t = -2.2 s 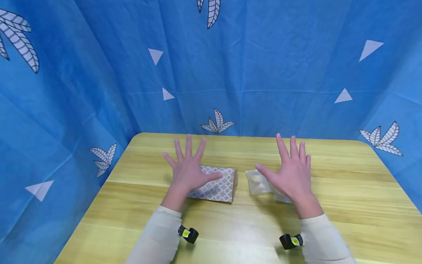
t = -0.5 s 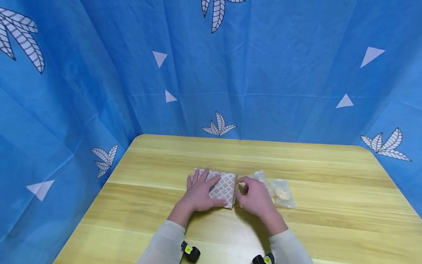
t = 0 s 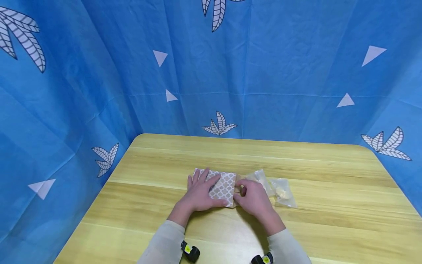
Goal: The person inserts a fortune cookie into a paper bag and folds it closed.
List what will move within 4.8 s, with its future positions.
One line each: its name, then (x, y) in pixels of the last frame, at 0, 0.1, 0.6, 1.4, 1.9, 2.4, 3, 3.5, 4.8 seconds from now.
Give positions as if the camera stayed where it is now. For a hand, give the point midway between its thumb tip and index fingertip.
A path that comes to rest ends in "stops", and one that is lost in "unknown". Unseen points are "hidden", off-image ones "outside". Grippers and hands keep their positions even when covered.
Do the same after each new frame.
right hand: (236, 190) (235, 190) (231, 189) (232, 190) (231, 188) (230, 192) (229, 188) (230, 185) (254, 180)

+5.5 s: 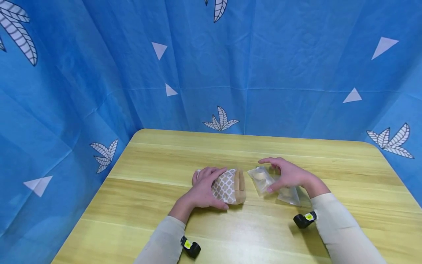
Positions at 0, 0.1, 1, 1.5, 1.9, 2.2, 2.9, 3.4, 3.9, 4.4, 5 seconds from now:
fortune cookie in clear wrapper: (261, 180) (261, 180) (263, 181) (262, 177) (257, 180) (253, 184) (250, 185) (246, 187) (244, 188) (243, 187) (241, 187)
right hand: (263, 175) (263, 176) (265, 180) (264, 177) (261, 180) (257, 185) (254, 187) (247, 188) (250, 185) (249, 186) (246, 184)

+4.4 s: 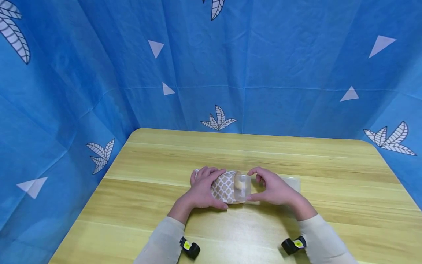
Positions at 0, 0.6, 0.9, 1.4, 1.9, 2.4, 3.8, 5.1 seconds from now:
right hand: (247, 186) (244, 184) (245, 185) (240, 186) (239, 187) (236, 186) (291, 184) (293, 189)

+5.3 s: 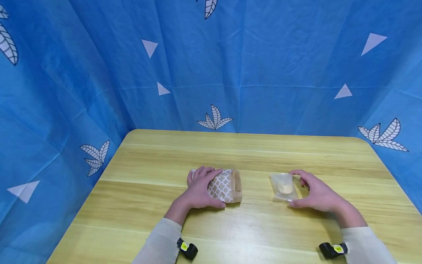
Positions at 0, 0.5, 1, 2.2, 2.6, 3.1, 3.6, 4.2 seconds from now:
fortune cookie in clear wrapper: (284, 187) (274, 185) (262, 185) (247, 186) (243, 186) (238, 186) stops
right hand: (288, 187) (278, 185) (266, 184) (252, 184) (249, 184) (243, 186) (246, 185) (241, 183)

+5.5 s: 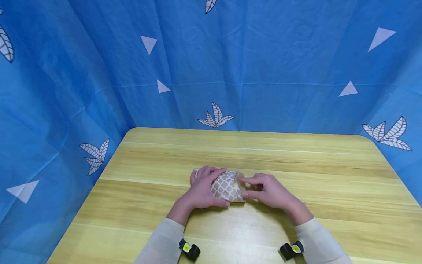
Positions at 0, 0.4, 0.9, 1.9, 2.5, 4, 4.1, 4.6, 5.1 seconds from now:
patterned paper bag: (220, 186) (220, 185) (221, 185) (222, 197) (228, 198) (242, 187) stops
left hand: (229, 185) (229, 185) (230, 184) (227, 180) (222, 174) (239, 173) stops
right hand: (242, 186) (242, 186) (239, 185) (251, 177) (244, 180) (253, 173) stops

